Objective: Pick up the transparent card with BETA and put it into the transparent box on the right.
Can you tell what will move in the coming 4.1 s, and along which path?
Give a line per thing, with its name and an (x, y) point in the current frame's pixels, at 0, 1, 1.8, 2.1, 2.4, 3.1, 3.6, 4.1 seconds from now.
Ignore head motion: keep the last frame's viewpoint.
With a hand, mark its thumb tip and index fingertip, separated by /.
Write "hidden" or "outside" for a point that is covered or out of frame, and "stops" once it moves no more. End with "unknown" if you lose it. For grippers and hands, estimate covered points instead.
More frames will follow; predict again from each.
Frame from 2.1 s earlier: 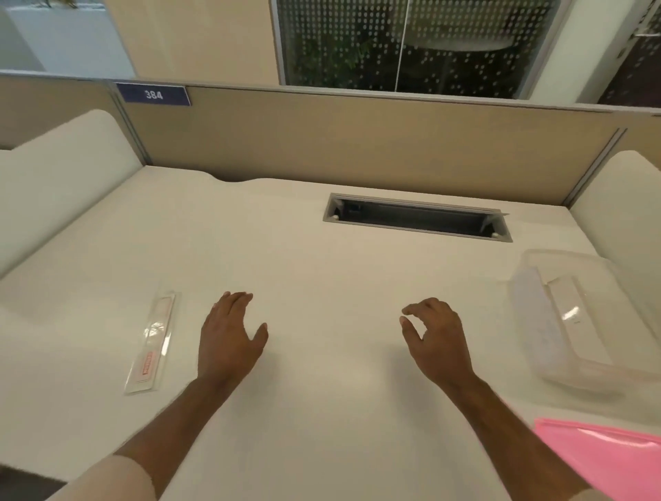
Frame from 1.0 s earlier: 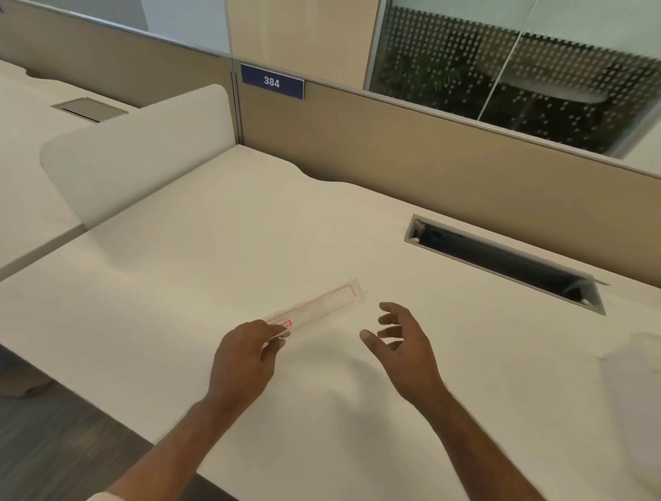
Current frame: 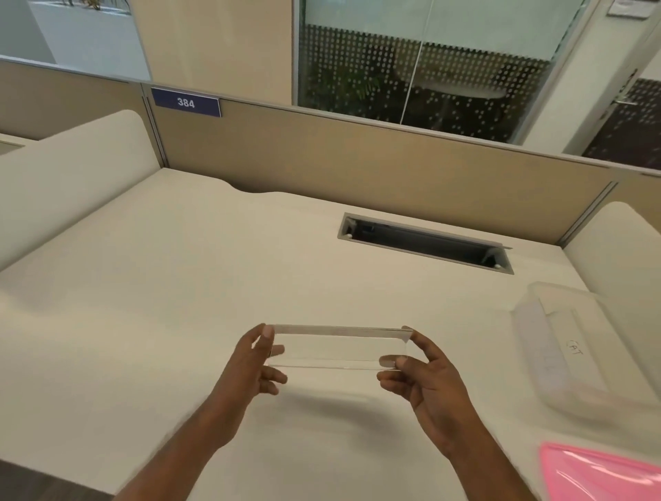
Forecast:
transparent BETA card: (337, 347) (373, 334) (399, 317) (405, 318) (415, 321) (505, 320) (621, 331) (582, 337)
left hand: (271, 328)/(275, 326) (320, 352)/(314, 308) (336, 339)/(328, 285) (342, 339)/(336, 285) (355, 341)/(348, 288) (382, 331)/(367, 310) (409, 350)/(388, 319) (407, 351)/(387, 319)
right hand: (397, 361)/(399, 332) (432, 361)/(435, 316) (470, 352)/(475, 294) (480, 352)/(483, 294) (489, 356)/(492, 296) (570, 368)/(582, 318) (656, 370)/outside (585, 367)/(623, 341)

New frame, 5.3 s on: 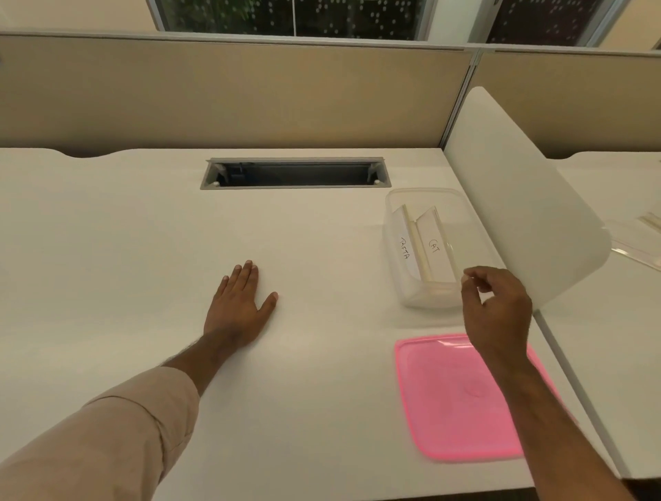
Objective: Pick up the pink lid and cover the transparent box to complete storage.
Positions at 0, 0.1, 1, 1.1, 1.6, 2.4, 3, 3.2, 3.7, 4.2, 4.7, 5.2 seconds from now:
pink plastic lid: (472, 391) (472, 391) (461, 403) (453, 396) (389, 365) (256, 281) (352, 207) (441, 210) (534, 219) (489, 212) (476, 216) (477, 215)
left hand: (271, 293)/(251, 265) (271, 293)/(250, 266) (382, 372)/(369, 374) (368, 364)/(359, 350) (296, 329)/(296, 315) (210, 261)/(229, 267) (291, 235)/(297, 217) (329, 221)/(340, 213) (420, 218)/(436, 233) (400, 210)/(400, 227) (390, 222)/(395, 241) (399, 221)/(394, 234)
right hand: (471, 280)/(468, 274) (484, 304)/(483, 298) (499, 370)/(496, 357) (495, 366)/(495, 349) (445, 325)/(447, 309) (349, 301)/(331, 289) (412, 241)/(404, 222) (463, 234)/(459, 206) (504, 235)/(519, 208) (471, 228)/(489, 219) (477, 231)/(478, 227) (485, 230)/(482, 221)

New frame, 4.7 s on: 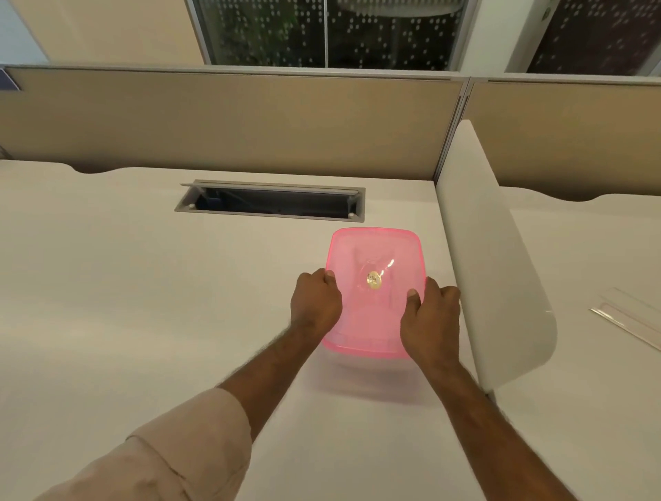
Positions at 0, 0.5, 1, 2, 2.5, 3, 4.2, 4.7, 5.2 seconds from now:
left hand: (324, 269)/(329, 290) (333, 269)/(334, 280) (337, 272)/(330, 268) (343, 272)/(336, 268) (350, 272)/(333, 265) (349, 221)/(347, 236) (348, 220)/(347, 228) (346, 221)/(346, 231) (344, 234)/(342, 231)
right hand: (415, 291)/(424, 285) (426, 291)/(430, 279) (428, 289)/(435, 289) (418, 231)/(435, 250) (416, 219)/(428, 236) (414, 220)/(421, 248) (418, 228)/(420, 251) (415, 237)/(407, 239) (409, 226)/(412, 236)

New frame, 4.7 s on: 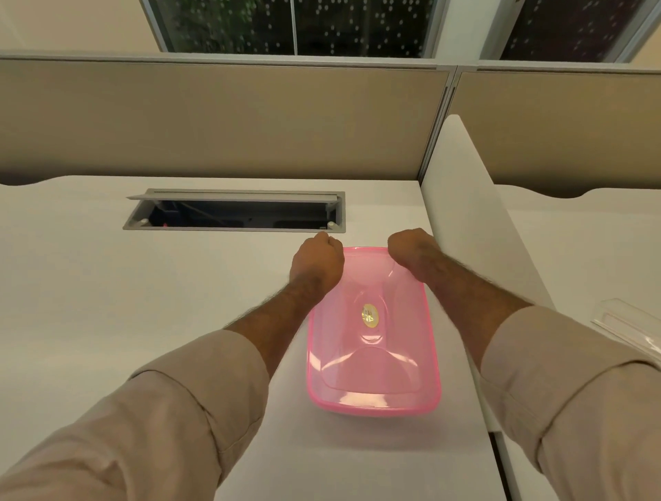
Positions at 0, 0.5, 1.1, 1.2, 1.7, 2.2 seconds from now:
left hand: (326, 239)/(327, 248) (325, 253)/(322, 248) (321, 257)/(320, 253) (322, 258)/(322, 252) (325, 280)/(313, 289) (313, 337)/(304, 386)
right hand: (405, 253)/(396, 254) (398, 240)/(401, 252) (437, 318)/(425, 349) (439, 317)/(421, 349) (436, 315)/(423, 345) (436, 314)/(427, 336)

